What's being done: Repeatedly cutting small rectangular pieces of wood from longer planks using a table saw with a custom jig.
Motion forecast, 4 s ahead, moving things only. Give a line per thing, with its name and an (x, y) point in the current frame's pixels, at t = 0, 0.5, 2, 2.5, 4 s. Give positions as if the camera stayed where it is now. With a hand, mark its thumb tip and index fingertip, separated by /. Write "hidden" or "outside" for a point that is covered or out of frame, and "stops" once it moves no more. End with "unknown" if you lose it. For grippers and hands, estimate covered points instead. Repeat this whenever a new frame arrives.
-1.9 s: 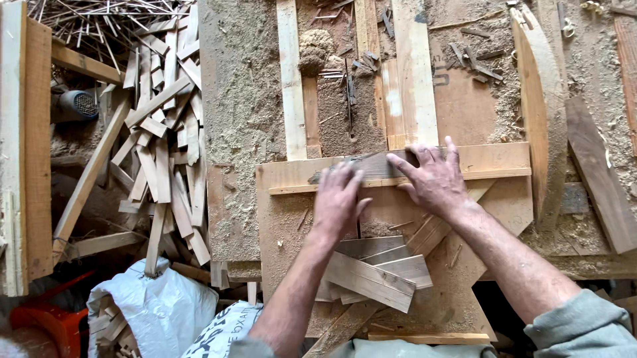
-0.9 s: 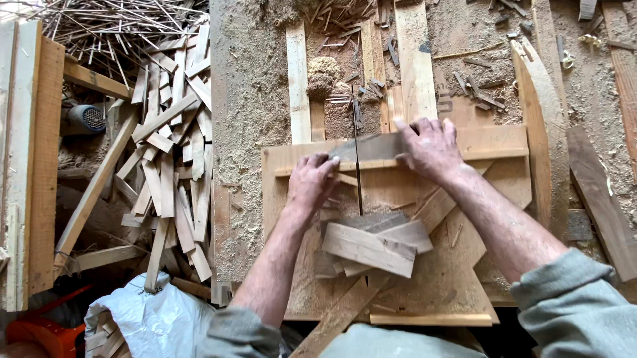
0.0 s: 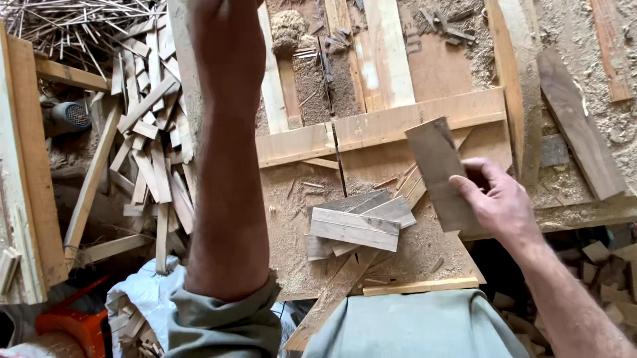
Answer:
wooden crosscut sled jig: (373, 189) (373, 189) (373, 189) (373, 189) (365, 129)
short dark wood plank: (441, 174) (375, 241) stops
medium brown wood plank: (580, 124) (573, 116) (332, 180) (273, 150) (271, 95)
left hand: outside (345, 224)/(347, 206) (317, 189)/(313, 182) (246, 167)/(244, 170) (307, 116)/(311, 81)
right hand: (448, 187)/(448, 174) (549, 171)/(579, 143) (425, 203)/(432, 177) (343, 154)/(338, 147) (384, 87)/(387, 79)

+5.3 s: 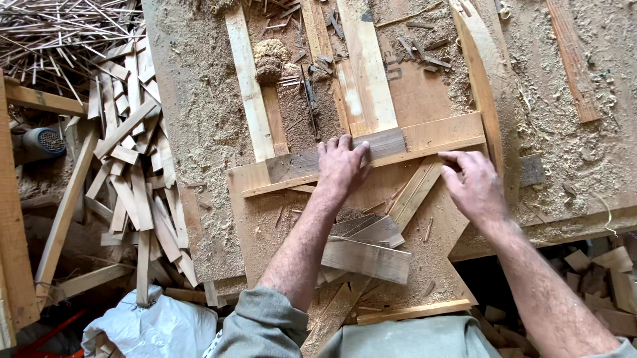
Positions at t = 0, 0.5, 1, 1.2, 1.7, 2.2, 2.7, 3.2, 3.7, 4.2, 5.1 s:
wooden crosscut sled jig: (356, 211) (356, 211) (351, 167) (351, 159) (359, 231) stops
medium brown wood plank: (335, 155) (337, 156) (328, 113) (328, 104) (353, 179) (369, 274) hidden hidden hidden hidden hidden
angled wood offcut: hidden hidden hidden (296, 112) (298, 174) (337, 304) (322, 294) outside outside outside hidden
stack of small rectangular wood pieces: (363, 239) (363, 239) (363, 239) (363, 239) (363, 239) (359, 274) (369, 283) (403, 350) outside outside outside
left hand: (367, 170)/(366, 150) (330, 188)/(325, 158) (287, 157)/(289, 123) (287, 145)/(290, 114) (284, 183)/(282, 171) (332, 315)/(332, 306) (319, 302)/(321, 290) outside outside outside outside
right hand: (441, 170)/(438, 154) (364, 169)/(349, 143) (356, 127)/(343, 102) (355, 119)/(343, 95) (366, 179)/(362, 168) (349, 289)/(342, 242) (342, 320)/(356, 273) outside/(393, 339) outside outside outside

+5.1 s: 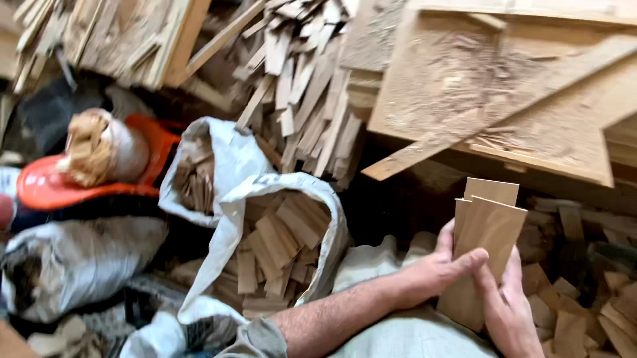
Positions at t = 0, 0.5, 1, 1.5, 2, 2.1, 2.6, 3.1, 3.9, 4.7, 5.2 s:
stack of small rectangular wood pieces: (483, 251) (310, 253) (271, 255) (271, 255) hidden hidden hidden hidden hidden hidden hidden
bundle of long wood planks: hidden hidden hidden hidden hidden hidden hidden (335, 84) (335, 84) (329, 86) (318, 66)
long dark-stained plank with angled end: hidden hidden hidden hidden hidden hidden hidden (340, 80) (340, 80) (337, 73) (324, 62)
left hand: (482, 248)/(457, 217) (286, 256)/(290, 250) (302, 291)/(291, 280) (315, 292)/(312, 296) (313, 222)/(310, 232) (316, 205)/(309, 215) (320, 170)/(319, 179) (331, 145)/(333, 151) (346, 117)/(331, 121) (326, 120)/(320, 115) (320, 101)/(320, 105)
right hand: (478, 255)/(503, 233) (301, 278)/(306, 244) (335, 277)/(337, 265) (375, 250)/(375, 237) (422, 186)/(424, 184) (453, 169)/(453, 167) (457, 124)/(451, 130) (344, 34)/(340, 28) (358, 46)/(355, 56) (386, 65)/(378, 71) (388, 66)/(380, 72)

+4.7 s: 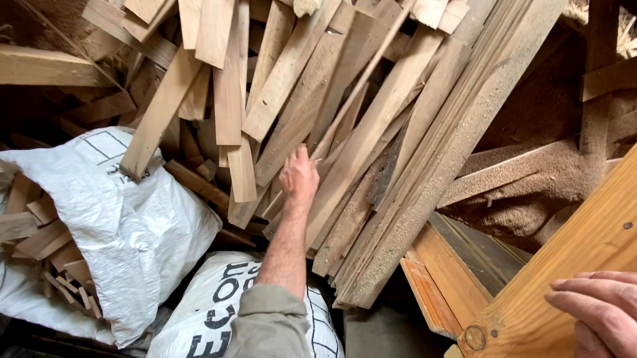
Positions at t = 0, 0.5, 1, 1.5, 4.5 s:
bundle of long wood planks: (343, 124) (340, 110) (354, 128) (342, 173) (362, 88)
long dark-stained plank with angled end: (360, 85) (350, 86) (363, 104) (347, 154) (374, 79)
left hand: (317, 161)/(305, 147) (323, 167)/(313, 150) (344, 173)/(327, 160) (327, 232)/(320, 224) (349, 153)/(314, 130)
right hand: (590, 303)/(549, 290) (590, 300)/(552, 289) (599, 307)/(565, 295) (584, 315)/(555, 297) (575, 306)/(550, 291)

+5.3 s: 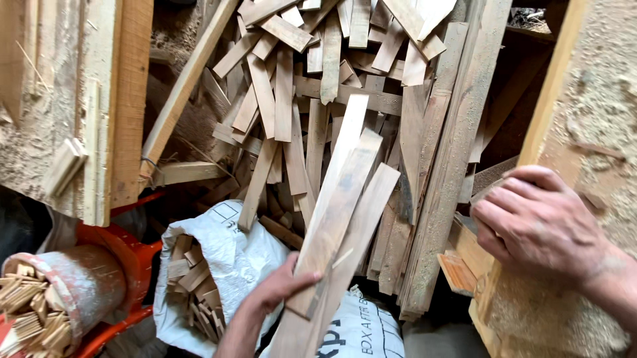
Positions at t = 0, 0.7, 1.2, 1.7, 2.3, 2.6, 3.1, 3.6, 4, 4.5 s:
bundle of long wood planks: (333, 234) (347, 263) hidden hidden hidden outside hidden outside outside outside
long dark-stained plank with angled end: (336, 219) (332, 268) hidden hidden hidden hidden hidden hidden hidden hidden
left hand: (320, 276)/(310, 262) outside unknown

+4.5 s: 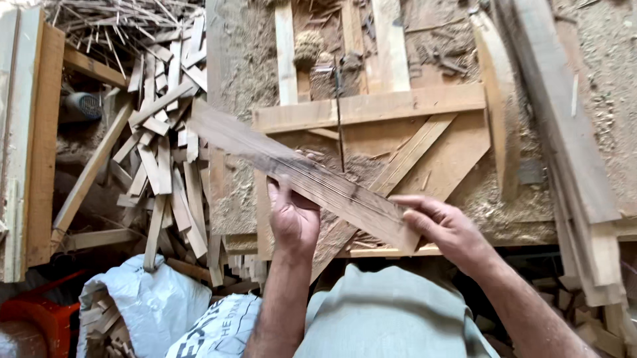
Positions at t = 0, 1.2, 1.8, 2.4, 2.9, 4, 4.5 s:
wooden crosscut sled jig: (370, 164) (373, 169) (369, 188) (374, 189) (374, 175) (376, 198) (369, 200)
long dark-stained plank with angled end: (304, 177) (226, 197) (244, 146) (257, 145) (258, 132) (261, 150) (323, 148)
left hand: (276, 181)/(273, 166) (244, 204)/(228, 204) (256, 158)/(243, 160) (319, 171)/(326, 139) (320, 151)/(326, 124) (326, 168)/(331, 142) (397, 158)/(398, 141)
right hand: (415, 212)/(401, 193) (372, 144)/(364, 125) (343, 162)/(336, 144) (350, 164)/(337, 146) (383, 143)/(383, 135) (397, 155)/(395, 149) (442, 164)/(442, 158)

